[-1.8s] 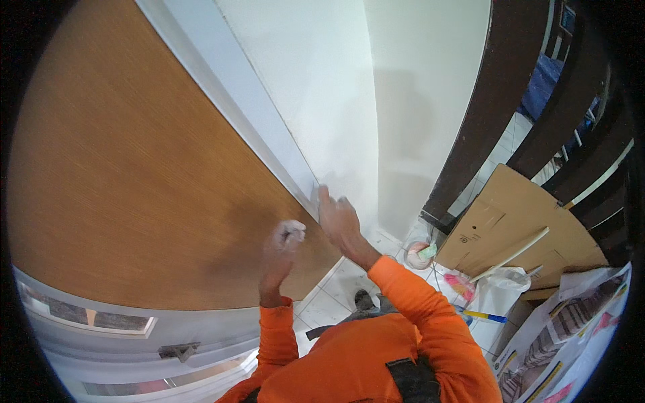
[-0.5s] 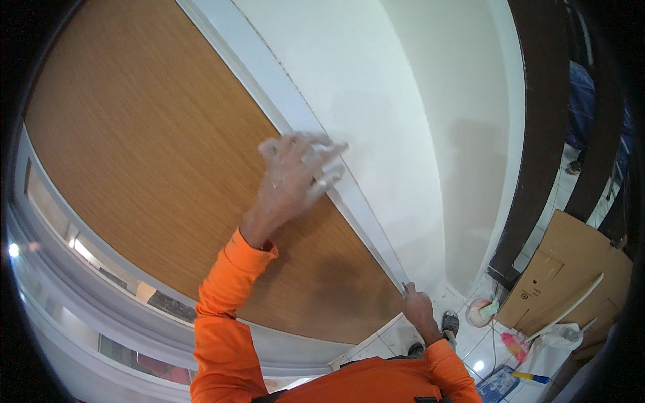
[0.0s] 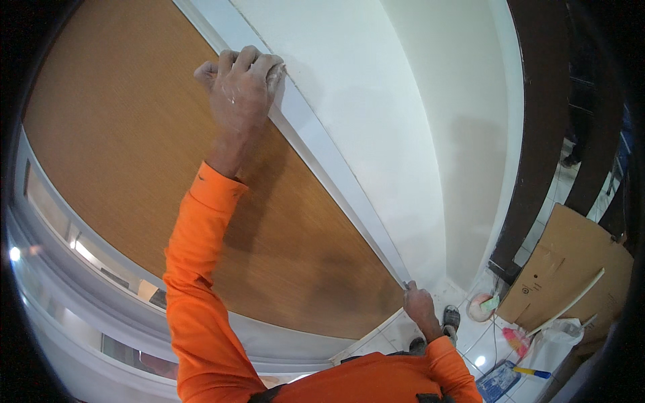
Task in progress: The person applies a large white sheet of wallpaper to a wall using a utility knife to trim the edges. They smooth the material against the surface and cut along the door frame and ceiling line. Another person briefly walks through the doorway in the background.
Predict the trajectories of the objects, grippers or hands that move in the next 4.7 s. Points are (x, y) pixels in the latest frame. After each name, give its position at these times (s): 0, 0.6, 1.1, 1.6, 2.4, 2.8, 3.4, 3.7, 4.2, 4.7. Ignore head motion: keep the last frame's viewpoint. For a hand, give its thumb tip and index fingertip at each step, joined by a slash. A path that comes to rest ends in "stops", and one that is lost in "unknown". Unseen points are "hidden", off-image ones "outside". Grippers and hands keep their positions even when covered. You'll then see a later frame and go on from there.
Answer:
utility knife: (407, 287) (411, 276) (387, 170) (299, 78) (274, 107) (290, 121) (276, 99) (273, 109) (305, 114) (290, 95)
left hand: (279, 69)/(275, 64) (274, 69)/(267, 61) (309, 247)/(309, 230) (335, 312)/(342, 292) (352, 302)/(360, 288) (356, 301)/(365, 288) (354, 297)/(361, 285) stops
right hand: (405, 292)/(410, 289) (409, 280)/(415, 276) (382, 187)/(387, 171) (304, 95)/(307, 89) (286, 126)/(282, 110) (298, 143)/(297, 134) (283, 116)/(285, 108) (286, 128)/(282, 118) (311, 131)/(311, 122) (297, 116)/(297, 103)

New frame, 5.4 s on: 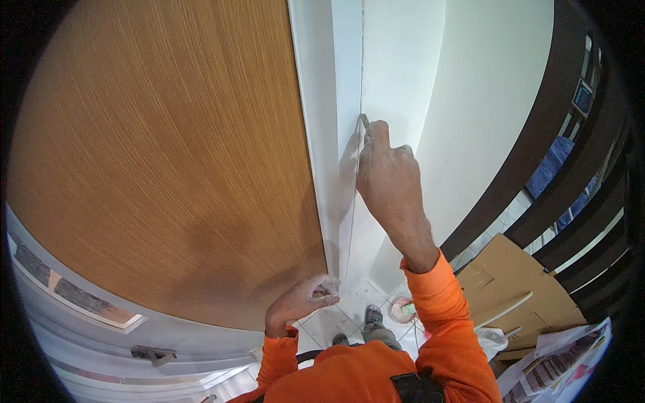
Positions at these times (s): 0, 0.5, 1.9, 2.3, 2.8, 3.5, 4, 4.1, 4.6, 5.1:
utility knife: (367, 129) (435, 46) (427, 46) (428, 27) (440, 93) (438, 35) (465, 80) (481, 89) (489, 138) (499, 146)
left hand: (337, 300)/(338, 287) (340, 299)/(339, 283) (339, 293)/(339, 280) (341, 286)/(340, 272) (337, 297)/(336, 282) (349, 299)/(347, 282) (354, 263)/(349, 244) (364, 220)/(357, 196) (418, 54)/(423, 39) (431, 127)/(430, 111)
right hand: (370, 153)/(374, 139) (433, 60)/(432, 57) (419, 38)/(413, 41) (431, 26)/(422, 31) (440, 80)/(433, 82) (443, 37)/(432, 41) (468, 76)/(467, 89) (484, 92)/(481, 104) (493, 141)/(487, 145) (503, 148)/(499, 153)

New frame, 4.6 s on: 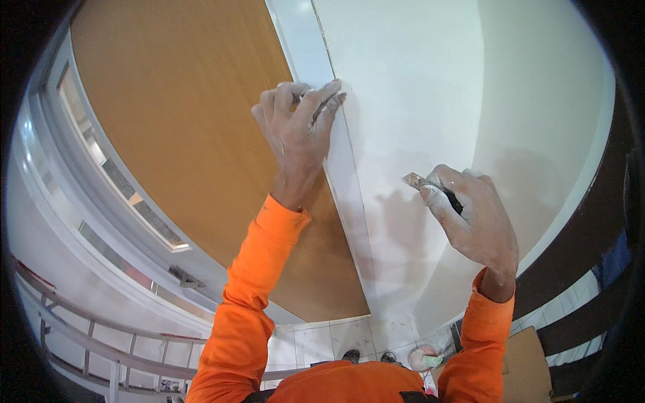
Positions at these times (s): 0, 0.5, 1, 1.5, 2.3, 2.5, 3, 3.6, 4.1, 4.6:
utility knife: (433, 188) (455, 202) (436, 193) (347, 21) (319, 32) (341, 34) outside (321, 23) (312, 5) (379, 54)
left hand: (337, 101)/(334, 86) (341, 170)/(344, 155) (307, 44)/(305, 25) (305, 118)/(296, 116) (270, 230)/(269, 231) (264, 231)/(263, 231) (274, 242)/(273, 240) (273, 241)/(273, 243) (268, 233)/(267, 229) (314, 77)/(297, 51)
right hand: (429, 193)/(436, 197) (454, 205)/(460, 212) (435, 195)/(444, 205) (346, 23)/(359, 32) (313, 36)/(330, 44) (332, 41)/(353, 48) (306, 6)/(323, 9) (314, 28)/(336, 37) (305, 8)/(329, 14) (372, 54)/(387, 76)

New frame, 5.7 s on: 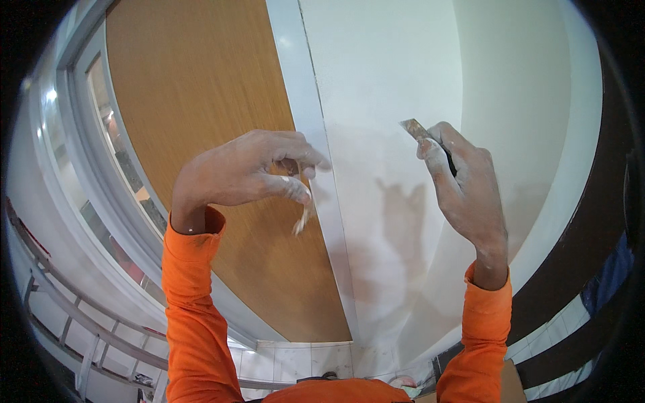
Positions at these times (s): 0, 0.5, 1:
utility knife: (428, 140) (310, 46) (313, 44)
thin trimmed wallpaper scrap: (302, 217) (275, 106) (289, 150)
left hand: (309, 169)/(313, 156) (291, 106)/(291, 93) (303, 153)/(302, 144)
right hand: (430, 145)/(437, 160) (319, 62)/(329, 57) (314, 60)/(327, 55)

